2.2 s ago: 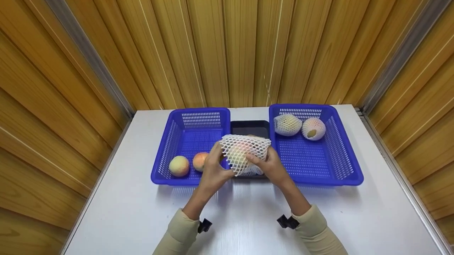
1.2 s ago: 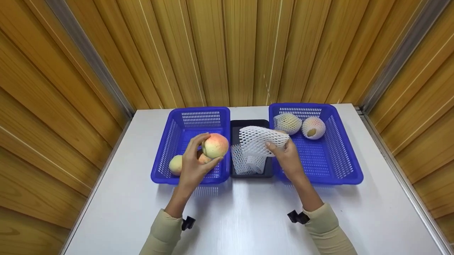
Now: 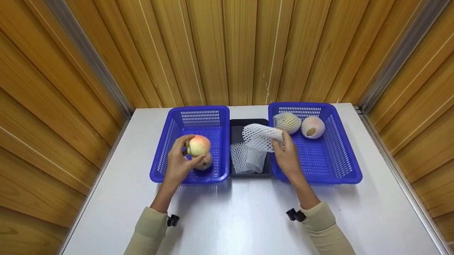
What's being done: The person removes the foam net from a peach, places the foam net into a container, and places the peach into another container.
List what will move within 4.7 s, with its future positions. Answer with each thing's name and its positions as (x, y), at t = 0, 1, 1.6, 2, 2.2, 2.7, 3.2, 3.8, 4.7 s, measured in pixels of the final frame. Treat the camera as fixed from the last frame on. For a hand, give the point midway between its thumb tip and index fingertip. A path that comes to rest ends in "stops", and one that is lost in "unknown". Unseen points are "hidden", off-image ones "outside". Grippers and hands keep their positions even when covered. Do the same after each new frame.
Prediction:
red and yellow peach: (199, 146) (183, 138) (181, 137) (182, 144) (182, 144) (185, 146) (187, 144) (194, 131) (194, 131)
white foam net: (263, 137) (253, 132) (246, 146) (249, 150) stops
left hand: (204, 148) (190, 140) (187, 139) (189, 145) (189, 145) (193, 146) (197, 142) (235, 150) (275, 162)
right hand: (277, 137) (261, 136) (248, 151) (241, 164) (241, 162) (241, 165) (243, 166) (279, 125) (309, 109)

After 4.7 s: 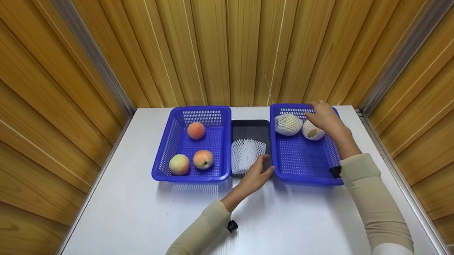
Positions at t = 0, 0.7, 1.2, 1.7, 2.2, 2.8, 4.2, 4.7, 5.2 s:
yellow pear: (313, 130) (313, 130) (313, 130) (313, 130) (314, 129) (314, 129) (316, 142) (301, 159) (294, 150)
white foam net: (311, 129) (311, 129) (311, 129) (313, 128) (313, 128) (313, 128) (316, 143) (300, 159) (293, 150)
right hand: (310, 110) (313, 113) (316, 114) (318, 116) (316, 123) (314, 127) (310, 142) (297, 159) (292, 148)

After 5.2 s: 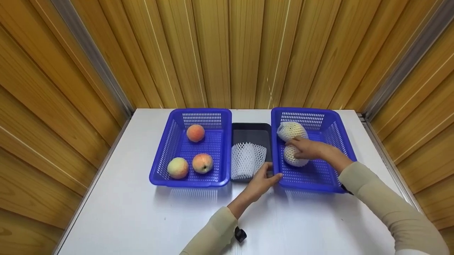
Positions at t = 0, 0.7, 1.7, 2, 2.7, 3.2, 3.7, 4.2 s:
yellow pear: (296, 155) (292, 153) (292, 150) (293, 145) (297, 148) (295, 156) (281, 164) (266, 176)
white foam net: (295, 156) (291, 154) (291, 151) (291, 145) (296, 149) (295, 156) (280, 164) (265, 177)
left hand: (284, 173) (284, 173) (284, 173) (284, 174) (282, 176) (280, 175) (265, 169) (253, 178)
right hand: (294, 153) (290, 157) (291, 153) (291, 150) (295, 154) (295, 161) (281, 170) (267, 184)

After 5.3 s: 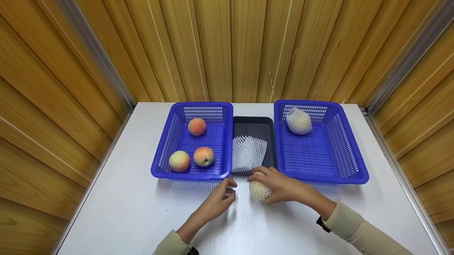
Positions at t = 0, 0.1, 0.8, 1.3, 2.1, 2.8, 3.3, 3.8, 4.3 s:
yellow pear: (261, 188) (261, 190) (254, 199) (252, 193) (255, 173) (259, 154) (253, 152) (252, 153) (248, 153)
white foam net: (260, 188) (260, 190) (253, 199) (250, 193) (254, 173) (257, 154) (252, 151) stops
left hand: (240, 191) (240, 192) (238, 194) (238, 194) (240, 192) (244, 166) (245, 161) (253, 164) (255, 163)
right hand: (261, 194) (261, 196) (254, 201) (248, 205) (253, 177) (259, 150) (258, 144) stops

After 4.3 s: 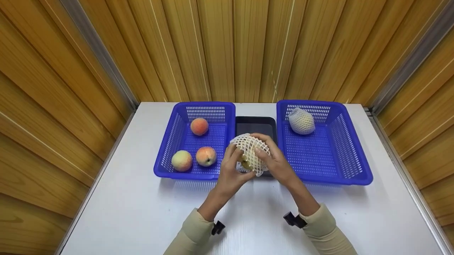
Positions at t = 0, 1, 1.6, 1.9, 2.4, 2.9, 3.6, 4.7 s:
yellow pear: (250, 153) (240, 151) (213, 145) (205, 143) (192, 136) (185, 135) (187, 140) (186, 141)
white foam net: (251, 151) (258, 148) (276, 141) (273, 141) (263, 135) (256, 124) (256, 145) (256, 144)
left hand: (257, 163) (247, 154) (223, 148) (215, 146) (201, 138) (195, 136) (196, 141) (213, 152)
right hand: (257, 144) (272, 143) (289, 134) (286, 135) (275, 131) (260, 126) (250, 156) (263, 155)

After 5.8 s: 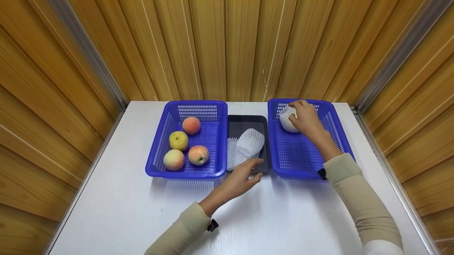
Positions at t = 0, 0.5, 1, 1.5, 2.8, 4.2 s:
yellow fruit in foam net: (290, 120) (290, 119) (290, 119) (291, 120) (296, 125) (289, 146)
left hand: (267, 170) (277, 163) (279, 160) (278, 160) (282, 163) (283, 164)
right hand: (296, 112) (296, 112) (295, 115) (296, 117) (296, 121) (285, 145)

